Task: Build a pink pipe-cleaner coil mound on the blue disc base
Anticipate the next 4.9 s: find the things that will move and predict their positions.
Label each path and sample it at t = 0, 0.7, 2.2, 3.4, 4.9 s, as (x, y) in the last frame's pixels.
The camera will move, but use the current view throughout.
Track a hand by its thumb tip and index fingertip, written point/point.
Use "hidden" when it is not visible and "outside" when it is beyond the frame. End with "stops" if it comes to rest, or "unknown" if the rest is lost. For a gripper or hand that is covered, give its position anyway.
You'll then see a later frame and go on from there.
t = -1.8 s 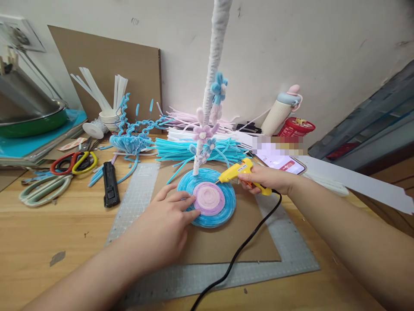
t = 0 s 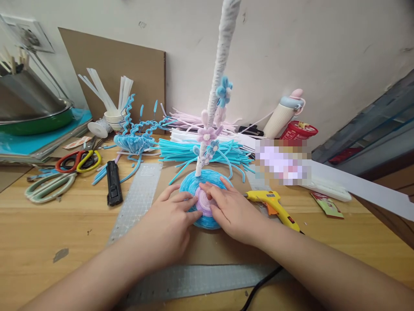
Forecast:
right hand: (211, 204)/(199, 189) (234, 216)/(231, 222) (202, 204)/(200, 189) (214, 192)/(207, 193) (216, 222)/(202, 213)

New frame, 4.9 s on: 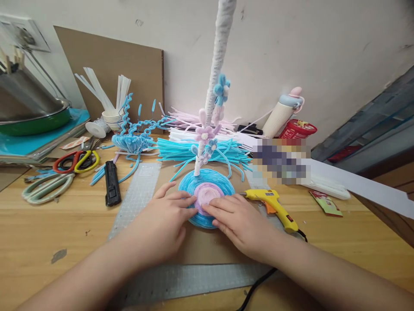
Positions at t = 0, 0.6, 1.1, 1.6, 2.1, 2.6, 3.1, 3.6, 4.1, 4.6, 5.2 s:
yellow hot glue gun: (269, 199) (269, 199) (269, 199) (271, 198) (272, 198) (296, 193) (255, 187) (226, 182) (223, 184) (224, 183) (269, 188)
left hand: (178, 225)/(203, 214) (179, 226)/(203, 215) (179, 226)/(202, 216) (181, 228)/(202, 215) (180, 229)/(202, 216) (185, 232)/(203, 215) (193, 238)/(203, 214) (191, 239)/(200, 224) (189, 240)/(199, 224) (190, 240)/(200, 223) (188, 241)/(200, 217)
right hand: (214, 221)/(201, 212) (264, 173)/(254, 171) (278, 164)/(272, 160) unknown

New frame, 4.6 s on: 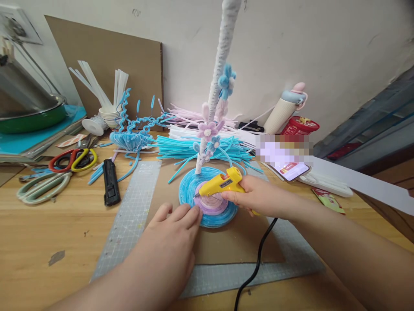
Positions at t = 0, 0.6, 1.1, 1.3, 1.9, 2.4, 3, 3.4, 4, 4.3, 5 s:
yellow hot glue gun: (228, 181) (274, 186) (265, 187) (284, 180) (229, 191) stops
left hand: (192, 240)/(202, 223) (190, 241)/(202, 216) (186, 243)/(201, 213) (188, 243)/(202, 213) (192, 244)/(204, 214) (191, 244)/(203, 216) (190, 243)/(204, 215) (188, 234)/(202, 216) stops
right hand: (220, 195)/(228, 202) (268, 186)/(266, 200) (259, 196)/(266, 204) (271, 191)/(269, 202) (226, 204)/(221, 197) (226, 206)/(219, 198) (227, 204)/(222, 198) (228, 203)/(221, 196) (230, 203)/(223, 198) (229, 205)/(220, 196) (229, 203)/(226, 202)

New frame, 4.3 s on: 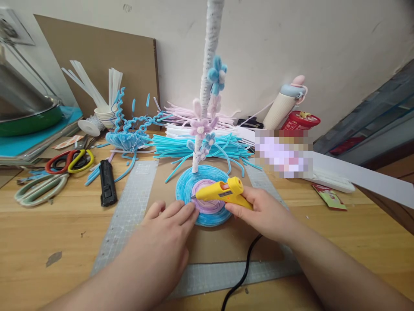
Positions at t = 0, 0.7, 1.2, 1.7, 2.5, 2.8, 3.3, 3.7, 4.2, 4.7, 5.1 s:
left hand: (187, 236)/(199, 219) (185, 236)/(200, 218) (186, 236)/(199, 218) (183, 235)/(200, 219) (201, 224)/(217, 216) (203, 230)/(214, 221) (208, 240)/(221, 232) (198, 244)/(220, 233) (200, 242)/(223, 230) (200, 243)/(224, 229) (196, 233)/(212, 212)
right hand: (225, 204)/(216, 194) (225, 201)/(223, 200) (225, 201)/(227, 205) (225, 201)/(222, 200) stops

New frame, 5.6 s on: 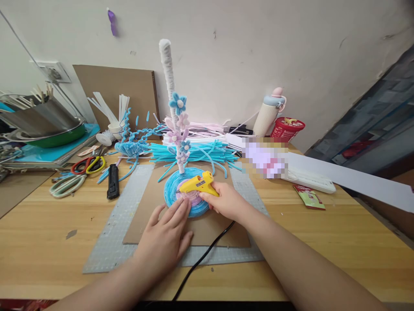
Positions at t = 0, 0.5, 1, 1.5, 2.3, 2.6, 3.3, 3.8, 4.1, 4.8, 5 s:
yellow hot glue gun: (202, 183) (203, 183) (203, 183) (202, 184) (203, 184) (202, 184) (202, 184) (201, 184) (201, 184) (223, 174) (234, 185)
left hand: (190, 229)/(194, 206) (173, 222)/(180, 206) (165, 204)/(167, 206) (163, 202)/(168, 194) (174, 197)/(175, 201) (168, 188)/(168, 194) (169, 196)/(174, 196) (171, 204)/(181, 201) (171, 204)/(181, 200) (172, 209)/(181, 204) (173, 210)/(181, 202)
right hand: (201, 195)/(200, 194) (201, 195)/(200, 193) (201, 195)/(200, 194) (201, 195)/(200, 194) (201, 195)/(200, 194) (201, 195)/(200, 194) (201, 195)/(201, 195) (201, 194)/(201, 195) (201, 194)/(201, 194) (224, 177)/(220, 183) (236, 188)/(232, 194)

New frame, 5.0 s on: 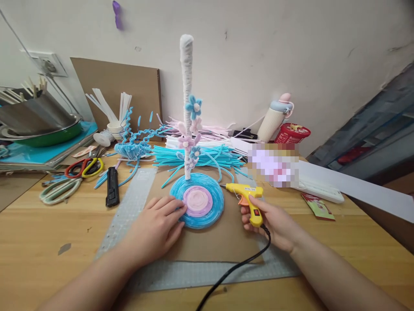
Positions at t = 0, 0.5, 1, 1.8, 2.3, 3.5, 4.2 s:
yellow hot glue gun: (249, 195) (237, 196) stops
right hand: (246, 197)/(243, 203) (221, 212)/(209, 207) (216, 220)/(203, 213) (214, 223)/(204, 219) (211, 216)/(207, 215) (228, 193)/(227, 203) (196, 227)/(191, 198)

